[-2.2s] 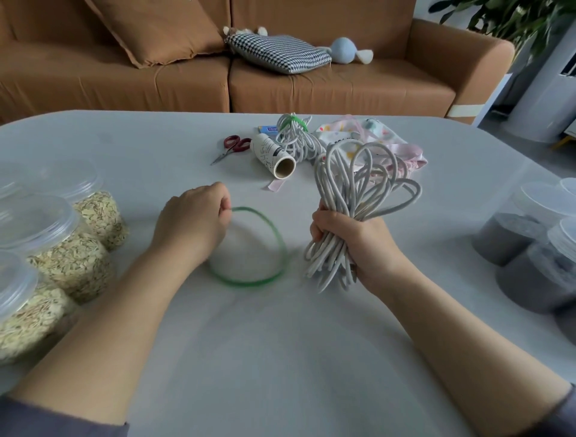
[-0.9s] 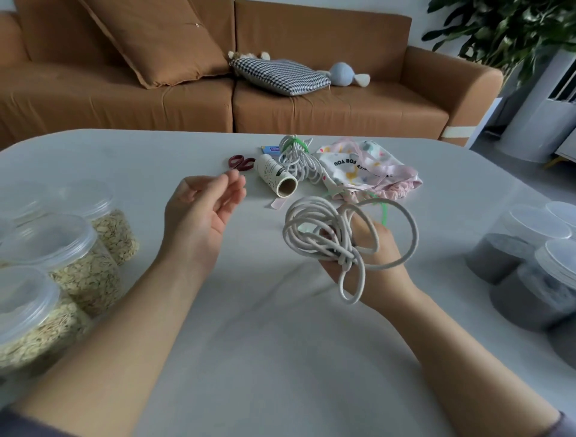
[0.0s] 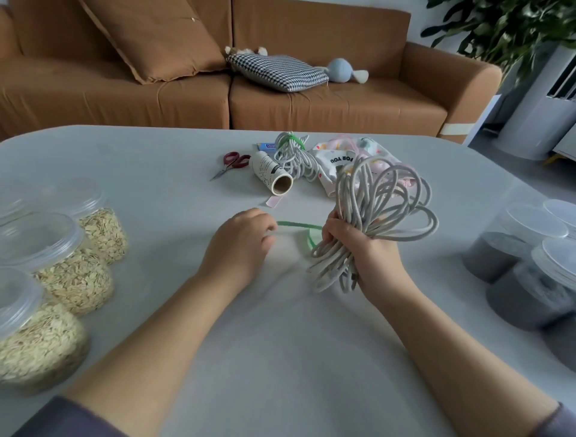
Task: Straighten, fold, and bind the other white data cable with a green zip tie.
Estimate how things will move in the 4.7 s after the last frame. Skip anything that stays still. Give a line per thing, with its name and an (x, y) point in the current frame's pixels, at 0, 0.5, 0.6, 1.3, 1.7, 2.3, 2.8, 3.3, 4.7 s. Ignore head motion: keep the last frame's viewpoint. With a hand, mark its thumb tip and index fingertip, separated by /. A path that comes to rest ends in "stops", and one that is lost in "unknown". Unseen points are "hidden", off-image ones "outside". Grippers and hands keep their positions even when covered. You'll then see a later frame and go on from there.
coiled white data cable: (364, 216) (357, 222) (356, 223) (354, 225) (352, 222) (346, 225) (364, 206) (327, 217) (300, 268)
green cable tie: (306, 227) (281, 185) (306, 184) (296, 259) (305, 260) (304, 260) (286, 300) (257, 325) (300, 258)
left hand: (267, 230)/(272, 227) (232, 189)/(231, 178) (219, 180)/(218, 178) (236, 189)/(236, 200) (268, 213)/(268, 217) (288, 219)/(287, 230) (304, 243)/(310, 262) (327, 258)/(318, 279) (287, 227)/(299, 220)
right hand: (329, 229)/(333, 240) (323, 233)/(328, 233) (322, 236)/(325, 234) (319, 240)/(327, 241) (321, 239)/(317, 228) (314, 245)/(309, 233) (344, 224)/(354, 227) (345, 235)/(342, 210) (304, 233)/(310, 220)

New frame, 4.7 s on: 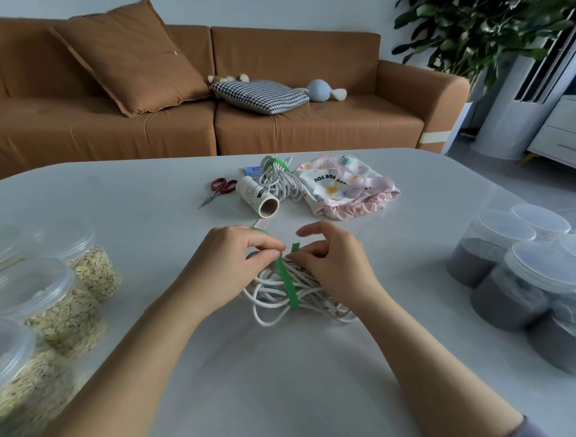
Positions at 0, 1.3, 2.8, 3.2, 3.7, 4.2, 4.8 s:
coiled white data cable: (290, 290) (279, 294) (272, 285) (319, 223) (316, 228) (297, 225) (280, 214)
green cable tie: (287, 281) (287, 286) (284, 280) (315, 219) (312, 224) (298, 225) (281, 220)
left hand: (273, 251)/(285, 244) (278, 263)/(292, 263) (271, 257)/(276, 254) (280, 235)/(275, 249) (270, 235)/(276, 241) (279, 236)/(284, 251) (267, 222)/(274, 239)
right hand: (291, 255)/(296, 242) (293, 262)/(291, 262) (301, 289)/(279, 268) (323, 234)/(311, 224) (320, 235)/(307, 229) (301, 232)/(304, 224) (290, 255)/(288, 212)

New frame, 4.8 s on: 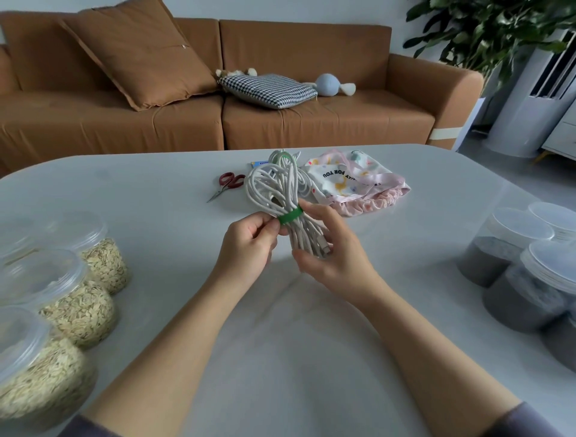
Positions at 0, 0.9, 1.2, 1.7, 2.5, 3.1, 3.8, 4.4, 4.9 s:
coiled white data cable: (290, 209) (286, 233) (288, 230) (299, 208) (293, 212) (281, 218) (283, 219) (292, 222) (286, 221)
green cable tie: (290, 215) (286, 224) (286, 219) (299, 203) (291, 210) (280, 218) (282, 222) (291, 218) (286, 218)
left hand: (276, 217)/(283, 234) (269, 221)/(274, 233) (266, 215)/(268, 226) (270, 219)/(279, 229) (268, 219)/(276, 228) (263, 222)/(268, 238) (262, 231)/(273, 240) (269, 217)/(292, 236) (270, 218)/(267, 224)
right hand: (299, 250)/(298, 207) (297, 235)/(291, 231) (303, 228)/(286, 225) (299, 243)/(311, 198) (297, 245)/(303, 199) (291, 244)/(283, 216) (283, 253)/(284, 224) (293, 240)/(290, 231) (289, 242)/(283, 212)

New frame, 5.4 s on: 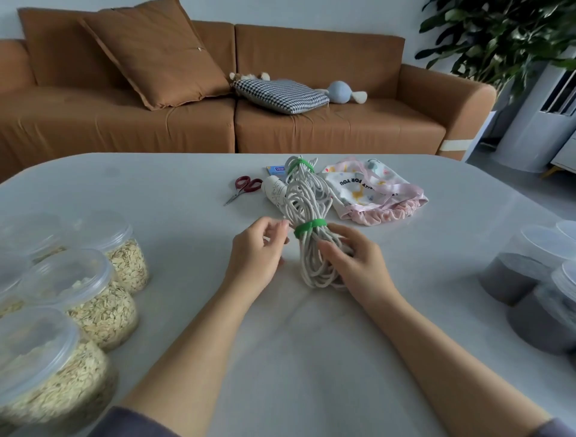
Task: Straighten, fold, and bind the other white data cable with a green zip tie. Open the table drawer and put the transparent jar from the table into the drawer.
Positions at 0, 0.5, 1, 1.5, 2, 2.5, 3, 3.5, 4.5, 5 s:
coiled white data cable: (311, 227) (329, 164) (336, 172) stops
green cable tie: (311, 226) (327, 156) (333, 163) stops
clear jar of oats: (49, 371) (49, 371) (49, 371) (49, 371) (49, 371) (49, 371) (49, 371) (49, 371) (55, 371) outside
left hand: (283, 222)/(285, 237) (281, 216)/(280, 226) (281, 234)/(281, 233) (290, 419)/(277, 378) outside outside outside outside outside unknown
right hand: (320, 244)/(320, 227) (331, 162)/(333, 165) (334, 212)/(337, 189) (358, 400)/(340, 358) outside outside outside outside (8, 420)/(94, 341) outside

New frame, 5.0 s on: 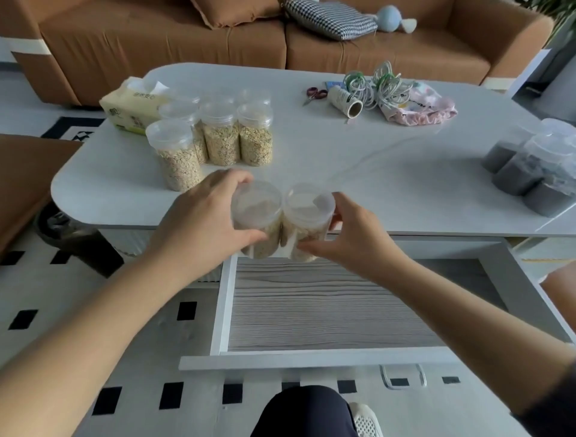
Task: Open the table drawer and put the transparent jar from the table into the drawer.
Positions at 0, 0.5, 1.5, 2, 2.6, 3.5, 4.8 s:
clear jar of oats: (307, 219) (291, 267) (282, 257) stops
clear jar of oats: (258, 216) (259, 269) (244, 252) stops
clear jar of oats: (177, 156) (177, 156) (177, 156) (176, 152) (201, 179) (253, 288) (248, 289)
clear jar of oats: (256, 135) (256, 135) (256, 135) (256, 135) (262, 168) (318, 261) (311, 254)
left hand: (270, 238)/(251, 177) (258, 277)/(251, 238) (195, 194)/(181, 185) (194, 161)/(152, 139) (218, 192)/(185, 170) (257, 311)/(246, 266) (192, 156)/(164, 132)
right hand: (298, 246)/(314, 209) (291, 289)/(300, 253) (287, 229)/(294, 239) (253, 147)/(277, 124) (249, 180)/(273, 159) (312, 276)/(329, 246) (266, 177)/(274, 179)

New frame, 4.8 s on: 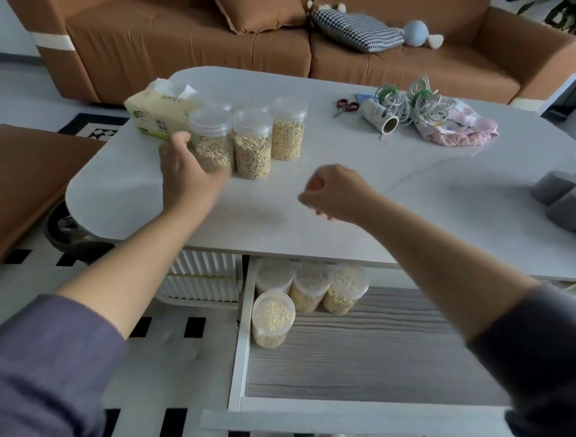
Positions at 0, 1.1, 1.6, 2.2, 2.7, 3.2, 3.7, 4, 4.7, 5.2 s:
clear jar of oats: (213, 141) (301, 258) (325, 317) (314, 319) (310, 323) (310, 323) (310, 323) (310, 323) (310, 323) hidden
clear jar of oats: (253, 144) (357, 254) (365, 324) (352, 324) (351, 324) (351, 324) (351, 324) (351, 324) (351, 324) hidden
clear jar of oats: (214, 103) (214, 103) (214, 103) (214, 103) (214, 103) (224, 132) (226, 153) (237, 184) (270, 286) (267, 364)
clear jar of oats: (288, 130) (288, 130) (288, 130) (288, 130) (288, 130) (294, 124) (294, 148) (299, 194) hidden outside
left hand: (221, 168)/(193, 140) (314, 274)/(306, 210) (329, 332)/(322, 291) (333, 327)/(307, 287) (276, 170)/(265, 149) (238, 133)/(226, 95) (243, 143)/(232, 110) (256, 180)/(252, 144) (295, 289)/(296, 218) (291, 367)/(301, 302)
right hand: (303, 196)/(310, 199) (349, 282)/(355, 226) (362, 351)/(360, 289) (360, 350)/(365, 305) (312, 183)/(321, 167) (287, 134)/(295, 100) (282, 139)/(305, 110) (284, 179)/(309, 137) (318, 282)/(322, 209) (316, 367)/(311, 296)

